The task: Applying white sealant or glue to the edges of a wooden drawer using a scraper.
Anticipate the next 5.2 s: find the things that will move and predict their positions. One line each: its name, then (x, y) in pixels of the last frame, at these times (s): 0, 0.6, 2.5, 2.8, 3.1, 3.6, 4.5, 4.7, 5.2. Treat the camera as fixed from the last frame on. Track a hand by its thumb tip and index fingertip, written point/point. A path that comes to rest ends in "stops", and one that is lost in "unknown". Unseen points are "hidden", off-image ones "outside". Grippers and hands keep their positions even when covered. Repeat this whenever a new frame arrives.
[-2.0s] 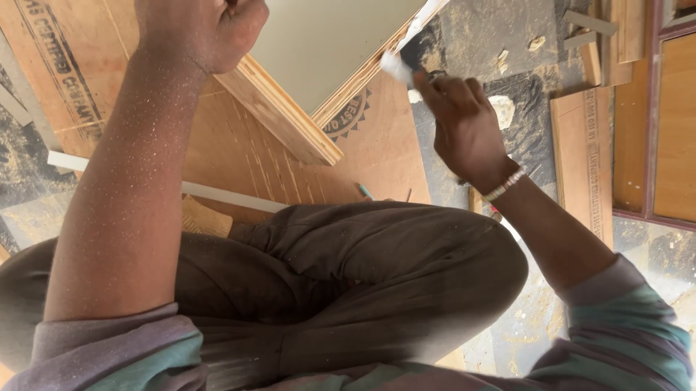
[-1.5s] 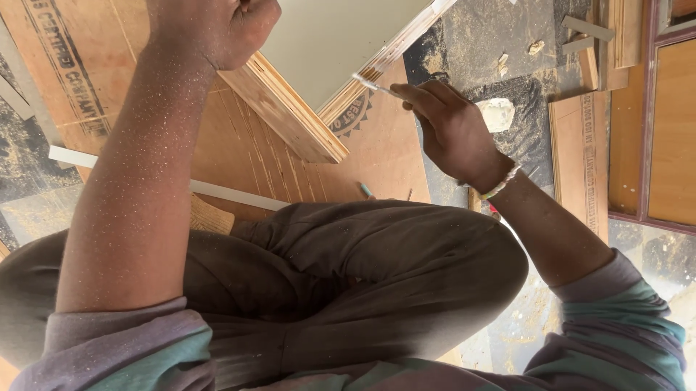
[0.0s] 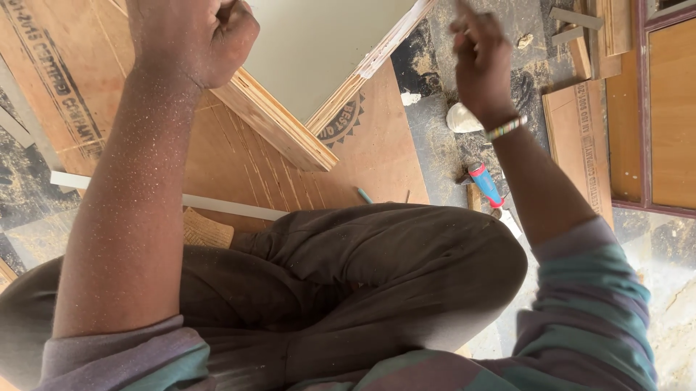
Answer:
flat metal scraper blade: (461, 5) (480, 4) (524, 99) (556, 186) (572, 159) (576, 137) (504, 235) (473, 231) (489, 234)
plastic cup of white glue: (464, 118) (464, 118) (464, 118) (464, 118) (478, 109) (489, 129) (419, 177) (423, 174) (425, 187)
white laminated plywood drawer: (308, 52) (308, 53) (297, 32) stops
left hand: (233, 14)/(225, 31) (227, 19)/(220, 35) (362, 51)/(318, 10) (476, 128)/(487, 77) (465, 131)/(483, 89) (491, 138)/(508, 91) (448, 177)/(426, 129) (449, 182)/(426, 131) (439, 183)/(431, 149)
right hand: (462, 34)/(452, 31) (493, 33)/(471, 7) (542, 106)/(541, 71) (567, 200)/(573, 181) (584, 170)/(582, 162) (580, 148)/(583, 157) (503, 258)/(516, 248) (489, 254)/(494, 248) (496, 232)/(494, 218)

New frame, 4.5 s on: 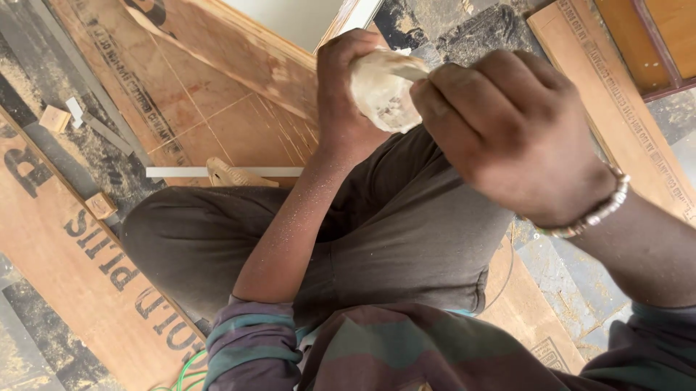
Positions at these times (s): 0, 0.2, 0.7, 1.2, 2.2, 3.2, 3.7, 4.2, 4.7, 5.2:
flat metal scraper blade: (415, 75) (408, 94) (444, 111) (527, 94) (558, 56) (527, 76) (496, 107) (535, 47) (527, 50) (528, 69)
plastic cup of white glue: (385, 90) (387, 88) (392, 100) (438, 70) (457, 77) (449, 60) (453, 73) (462, 68) stops
left hand: (420, 92)/(372, 42) (422, 96)/(375, 44) (416, 102)/(383, 58) (448, 73)/(437, 23) (452, 70)/(462, 24) (456, 68)/(450, 17) (461, 77)/(457, 29) (483, 73)/(473, 20) (484, 62)/(475, 20) (478, 70)/(479, 20)
right hand: (426, 100)/(424, 80) (430, 113)/(428, 103) (448, 107)/(444, 97) (575, 107)/(578, 103) (559, 78)/(562, 64) (571, 85)/(567, 73) (507, 131)/(518, 115) (547, 54)/(552, 54) (544, 57)/(553, 70) (537, 64)/(535, 55)

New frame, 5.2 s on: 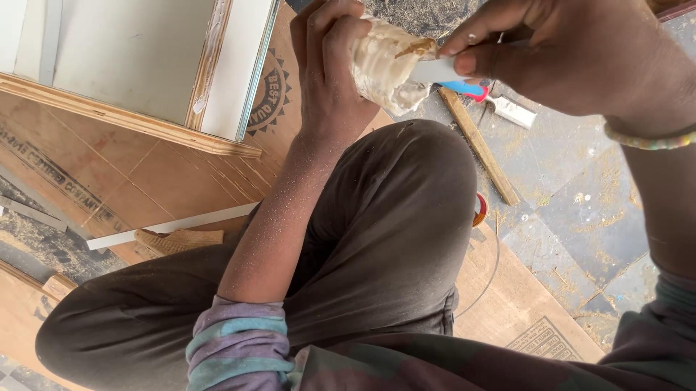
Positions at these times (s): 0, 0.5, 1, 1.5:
flat metal scraper blade: (444, 70) (456, 69) (447, 55) (433, 38)
plastic cup of white glue: (389, 65) (394, 38) (402, 47) (410, 55)
left hand: (405, 60)/(364, 20) (398, 48)/(371, 6) (409, 54)/(390, 14) (402, 46)/(392, 13)
right hand: (453, 62)/(450, 47) (492, 84)/(490, 75) (475, 72)/(477, 64) (444, 38)/(440, 41)

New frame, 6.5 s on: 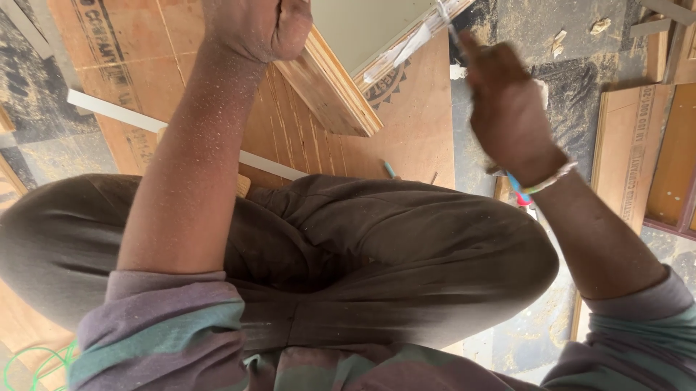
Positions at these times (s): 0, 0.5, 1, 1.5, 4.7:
flat metal scraper blade: (455, 35) (430, 58) (526, 63) (568, 108) (429, 61)
white laminated plywood drawer: hidden hidden (362, 37) outside outside
right hand: (480, 83)/(462, 44) (442, 102)/(424, 66) (524, 93)/(523, 54) (584, 132)/(578, 116) (449, 91)/(438, 75)

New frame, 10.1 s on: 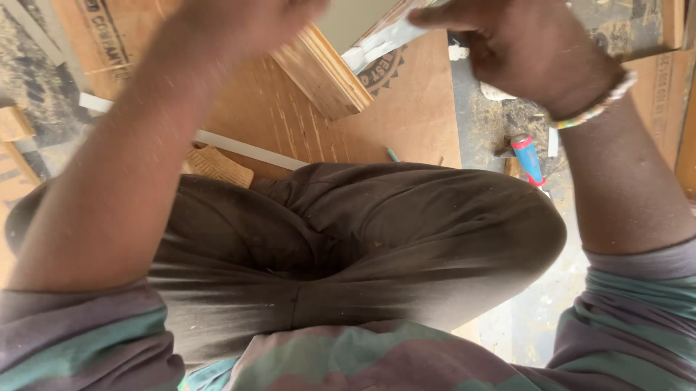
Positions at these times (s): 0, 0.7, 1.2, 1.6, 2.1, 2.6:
flat metal scraper blade: (405, 29) (392, 33) (428, 25) (373, 57) (451, 2) (378, 63)
white laminated plywood drawer: (343, 30) (342, 26) (340, 20) (338, 14) (336, 6) (328, 3)
left hand: outside/(273, 10) (310, 15)/(307, 17) unknown
right hand: (469, 23)/(419, 15) (442, 28)/(389, 22) (463, 28)/(427, 25) (415, 79)/(390, 56) (463, 53)/(452, 13) (406, 106)/(379, 67)

